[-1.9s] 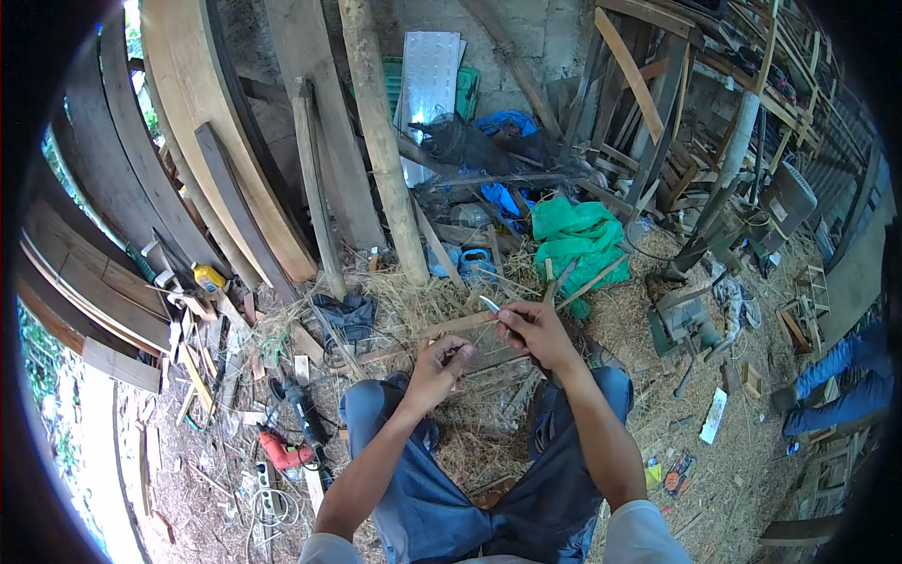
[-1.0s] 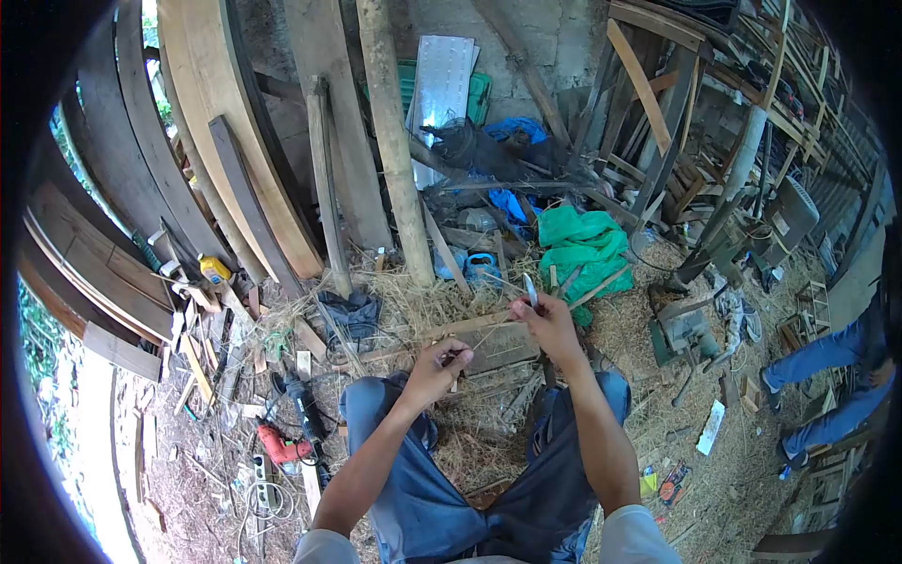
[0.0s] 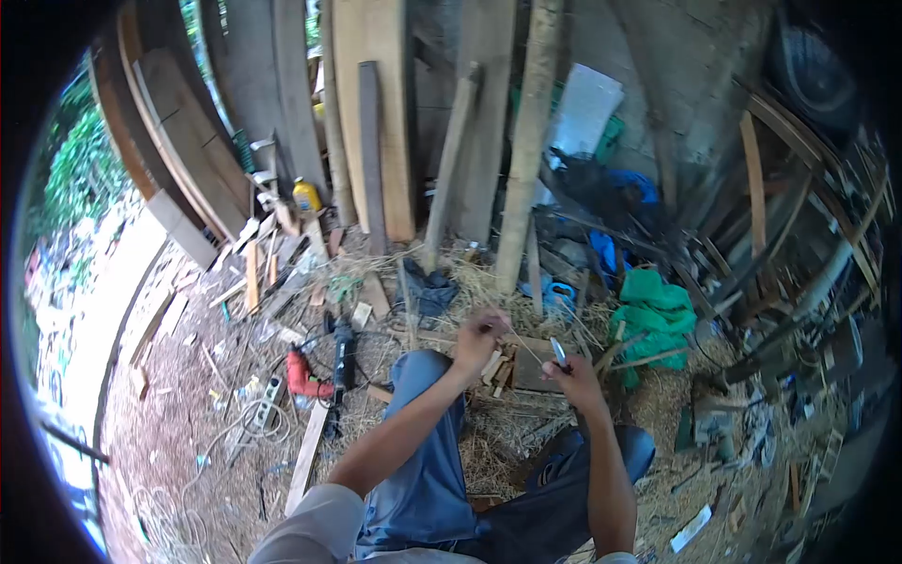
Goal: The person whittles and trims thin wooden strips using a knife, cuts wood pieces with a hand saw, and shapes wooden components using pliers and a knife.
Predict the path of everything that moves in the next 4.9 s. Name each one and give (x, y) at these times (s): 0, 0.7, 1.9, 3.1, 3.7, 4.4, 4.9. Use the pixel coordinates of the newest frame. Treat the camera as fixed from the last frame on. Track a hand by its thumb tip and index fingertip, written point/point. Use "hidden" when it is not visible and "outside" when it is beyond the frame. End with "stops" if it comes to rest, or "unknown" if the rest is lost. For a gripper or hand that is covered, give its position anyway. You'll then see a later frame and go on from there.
knife with black handle: (561, 357) (437, 321) (466, 297) (666, 387) (624, 384) (645, 369) (704, 353)
thin wood sliver: (524, 343) (421, 308) (442, 318) hidden hidden hidden hidden
pale flat wooden strip: (608, 357) (608, 357) (608, 357) (608, 357) (608, 357) (627, 369) (666, 356)
frame of joined wooden slats: (620, 343) (620, 343) (620, 343) (620, 343) (620, 343) (628, 340) (673, 326)
left hand: (502, 318)/(503, 315) (415, 299)/(418, 294) (435, 304)/(435, 303) (571, 393)/(570, 392) (610, 381)/(610, 374) (632, 347)/(622, 346) (665, 325)/(655, 325)
right hand: (548, 366)/(551, 368) (426, 331)/(429, 331) (459, 296)/(453, 303) (660, 394)/(659, 395) (615, 388)/(614, 388) (633, 373)/(636, 371) (690, 352)/(687, 354)

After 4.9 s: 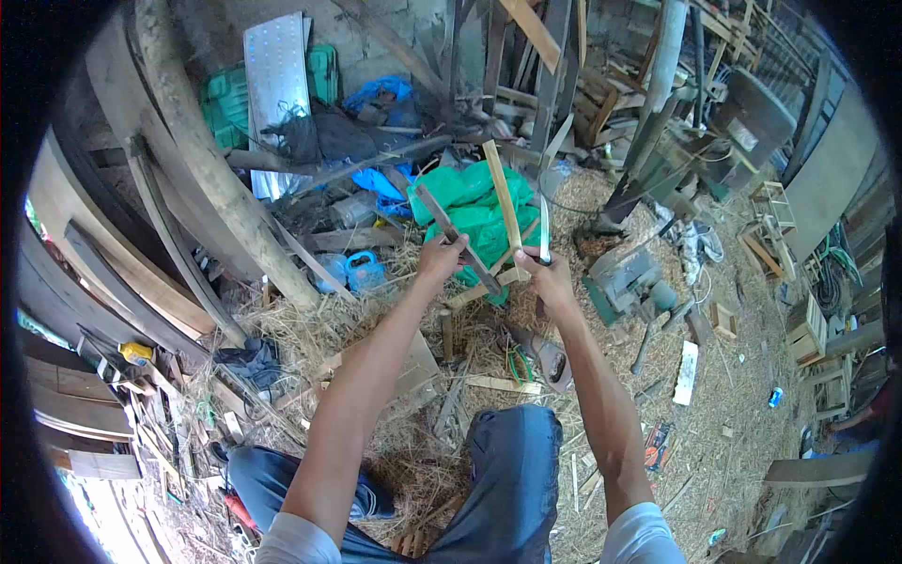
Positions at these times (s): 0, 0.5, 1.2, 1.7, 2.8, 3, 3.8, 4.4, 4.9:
knife with black handle: (544, 237) (518, 233) (584, 266) (509, 306) (539, 286) (523, 310) (586, 340) (573, 288) (429, 244)
pale flat wooden strip: (482, 288) (454, 279) (538, 281) (530, 280) (530, 280) (530, 280) (532, 291) (467, 237) (310, 269)
frame of joined wooden slats: (482, 226) (444, 217) (561, 298) (559, 303) (559, 303) (559, 303) (559, 308) (512, 245) (427, 230)
brown wooden stick: (454, 392) (454, 392) (454, 392) (454, 392) (484, 337) (470, 306) (467, 330) stops
left hand: (466, 237)/(457, 242) (411, 205)/(414, 216) (468, 294)/(471, 294) (472, 296)/(473, 284) (488, 318)/(492, 314) (471, 308)/(472, 297) (522, 332)/(517, 320) (478, 300)/(479, 290) (361, 305)/(346, 289)
right hand: (519, 253)/(522, 251) (497, 256)/(492, 250) (583, 279)/(584, 283) (508, 324)/(507, 322) (523, 289)/(525, 292) (516, 323)/(515, 321) (580, 342)/(592, 344) (576, 284)/(577, 282) (404, 269)/(413, 281)

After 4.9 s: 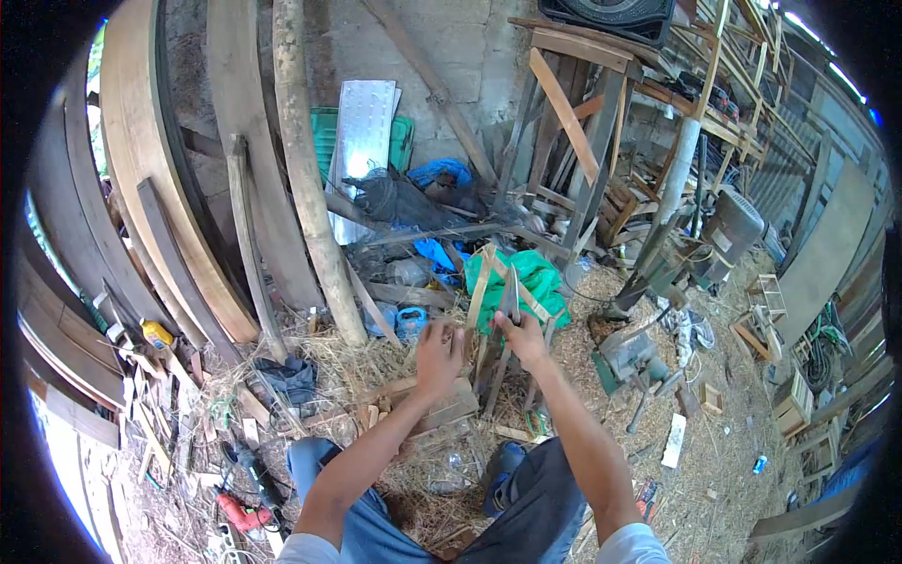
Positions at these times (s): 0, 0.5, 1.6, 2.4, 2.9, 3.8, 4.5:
knife with black handle: (514, 300) (492, 305) (484, 328) (507, 326) (464, 306) (459, 321) (469, 372)
pale flat wooden strip: (478, 293) (470, 310) (418, 301) (396, 317) (415, 339) (365, 326) (416, 385)
frame of joined wooden slats: (513, 292) (498, 296) (466, 316) (506, 334) (462, 294) (467, 333) (467, 333)
left hand: (462, 333)/(450, 321) (457, 328)/(456, 327) (423, 326)/(416, 324) (395, 330)/(397, 336) (421, 345)/(422, 352) (339, 308)/(347, 305) (420, 364)/(425, 368)
right hand: (496, 313)/(497, 324) (483, 323)/(491, 324) (471, 339)/(477, 327) (523, 337)/(525, 335) (450, 322)/(453, 322) (445, 347)/(451, 353) (471, 399)/(472, 390)

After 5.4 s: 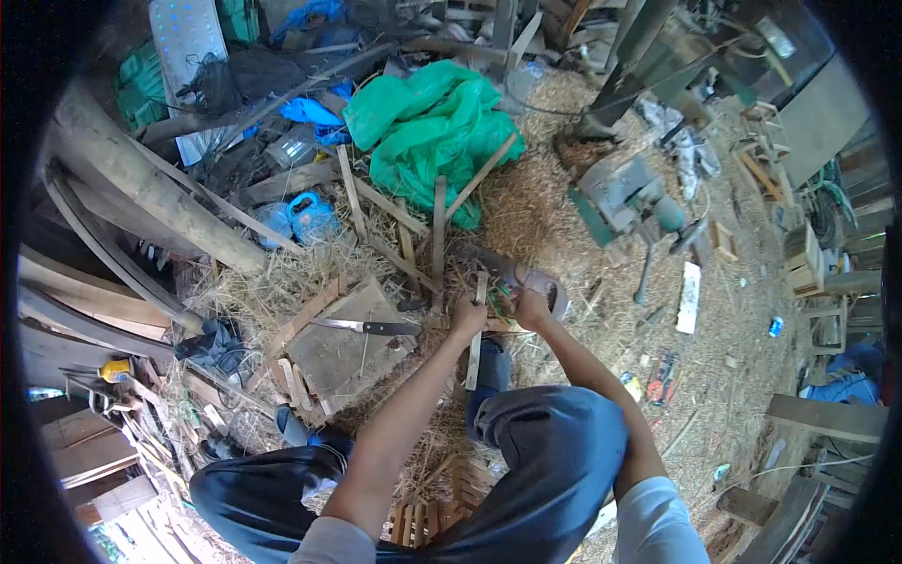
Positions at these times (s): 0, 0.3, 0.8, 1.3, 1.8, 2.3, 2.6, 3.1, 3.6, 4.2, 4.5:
pale flat wooden strip: (476, 330) (478, 324) (446, 273) (266, 381) (278, 376) (297, 384) (294, 387) (244, 383) (158, 419) (175, 439) (167, 392)
pliers with yellow-green handles: (500, 299) (500, 304) (543, 260) (319, 399) (300, 368) (318, 397) (316, 400) (286, 377) (225, 402) (236, 390) (219, 376)
left hand: (483, 302)/(484, 302) (484, 300)/(488, 299) (440, 291)/(449, 285) (264, 389)/(262, 373) (293, 399)/(288, 387) (294, 399)/(291, 395) (290, 398)/(290, 390) (250, 391)/(248, 374) (174, 439)/(151, 407) (190, 453)/(169, 422) (181, 416)/(163, 385)
right hand: (507, 306)/(510, 290) (502, 301)/(508, 280) (561, 220)/(525, 230) (326, 415)/(332, 389) (306, 397)/(320, 359) (334, 413)/(341, 391) (331, 412)/(338, 388) (286, 399)/(299, 373) (271, 397)/(210, 355) (268, 380)/(236, 353) (258, 426)/(243, 401)

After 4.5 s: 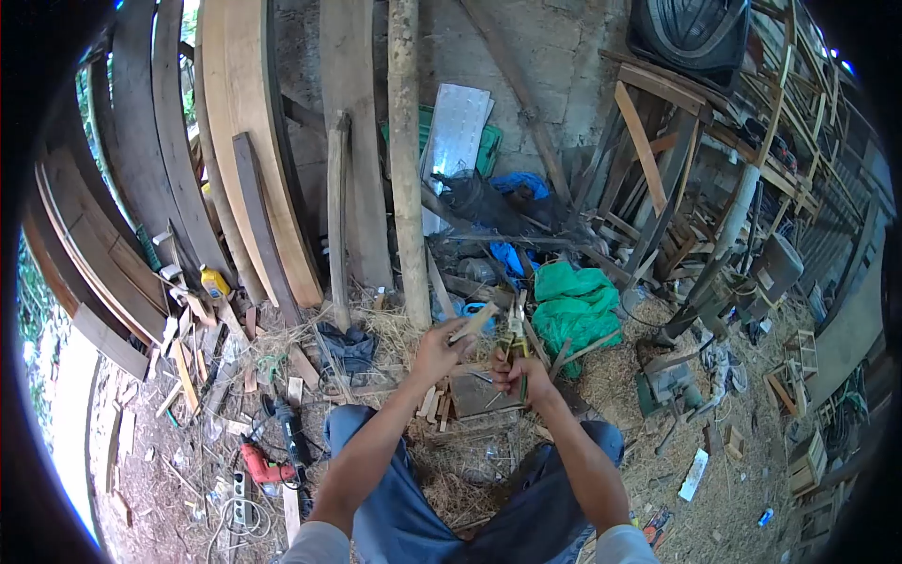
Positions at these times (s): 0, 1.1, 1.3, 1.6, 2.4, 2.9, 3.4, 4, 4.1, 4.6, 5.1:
knife with black handle: (488, 378) (488, 378) (488, 378) (488, 378) (488, 378) (488, 378) (488, 378) (488, 378) (488, 378) (503, 387) (492, 319)
pale flat wooden strip: (472, 324) (460, 318) (459, 325) (455, 325) (469, 321) (495, 334) (554, 402) (550, 387) (530, 370) (480, 353) (475, 335)
pliers with yellow-green handles: (517, 336) (538, 350) (538, 348) (528, 354) (549, 342) (565, 359) (590, 420) hidden hidden hidden hidden
left hand: (471, 339)/(467, 321) (440, 301)/(438, 297) (434, 301)/(423, 288) (430, 301)/(419, 284) (444, 309)/(452, 293) (499, 332)/(502, 329) (561, 409)/(555, 413) (552, 392)/(545, 389) (532, 376)/(524, 375) (482, 345)/(477, 338) (476, 329)/(474, 323)
right hand: (505, 369)/(501, 357) (519, 361)/(525, 352) (517, 363)/(524, 352) (506, 369)/(515, 358) (516, 361)/(528, 349) (541, 372)/(548, 368) (578, 428)/(581, 430) (556, 386)/(554, 384) (537, 380)/(536, 378) (513, 377)/(514, 365) (486, 335)/(489, 336)

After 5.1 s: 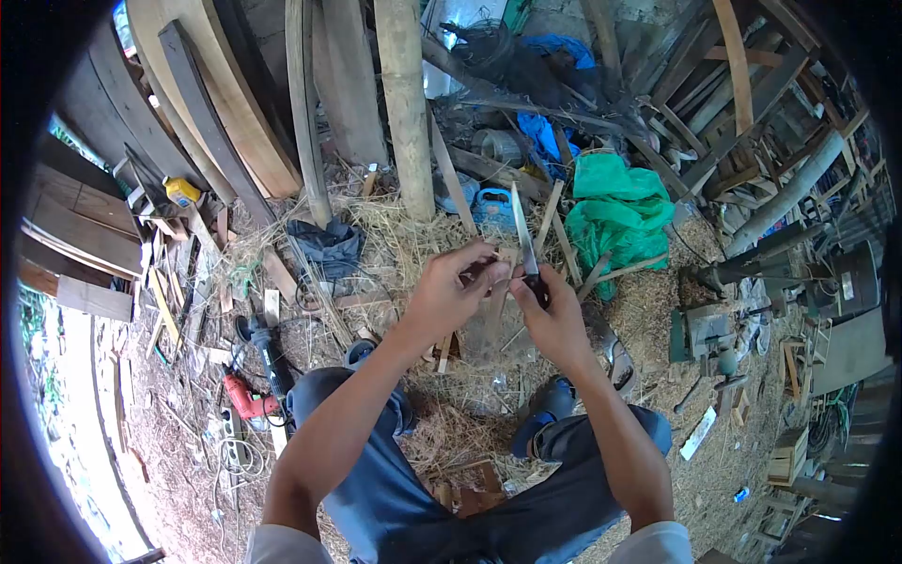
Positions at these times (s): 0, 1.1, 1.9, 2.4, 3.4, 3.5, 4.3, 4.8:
knife with black handle: (526, 247) (551, 231) (513, 263) (519, 270) (493, 276) (491, 280) (513, 307) hidden
pale flat wooden strip: (498, 282) (515, 276) (516, 285) (522, 286) (502, 315) (503, 317) (510, 317) (502, 316)
left hand: (501, 274)/(496, 260) (509, 288)/(505, 268) (505, 282)/(499, 270) (504, 286)/(504, 269) (498, 299)/(507, 288) (492, 296)/(503, 286) (632, 275)/(646, 216) (568, 234)/(567, 209)
right hand: (517, 286)/(520, 283) (538, 264)/(535, 270) (522, 299)/(531, 301) (529, 304)/(537, 304) (514, 330)/(525, 322) (515, 331)/(525, 322) (524, 334)/(533, 334) (519, 340)/(527, 333)

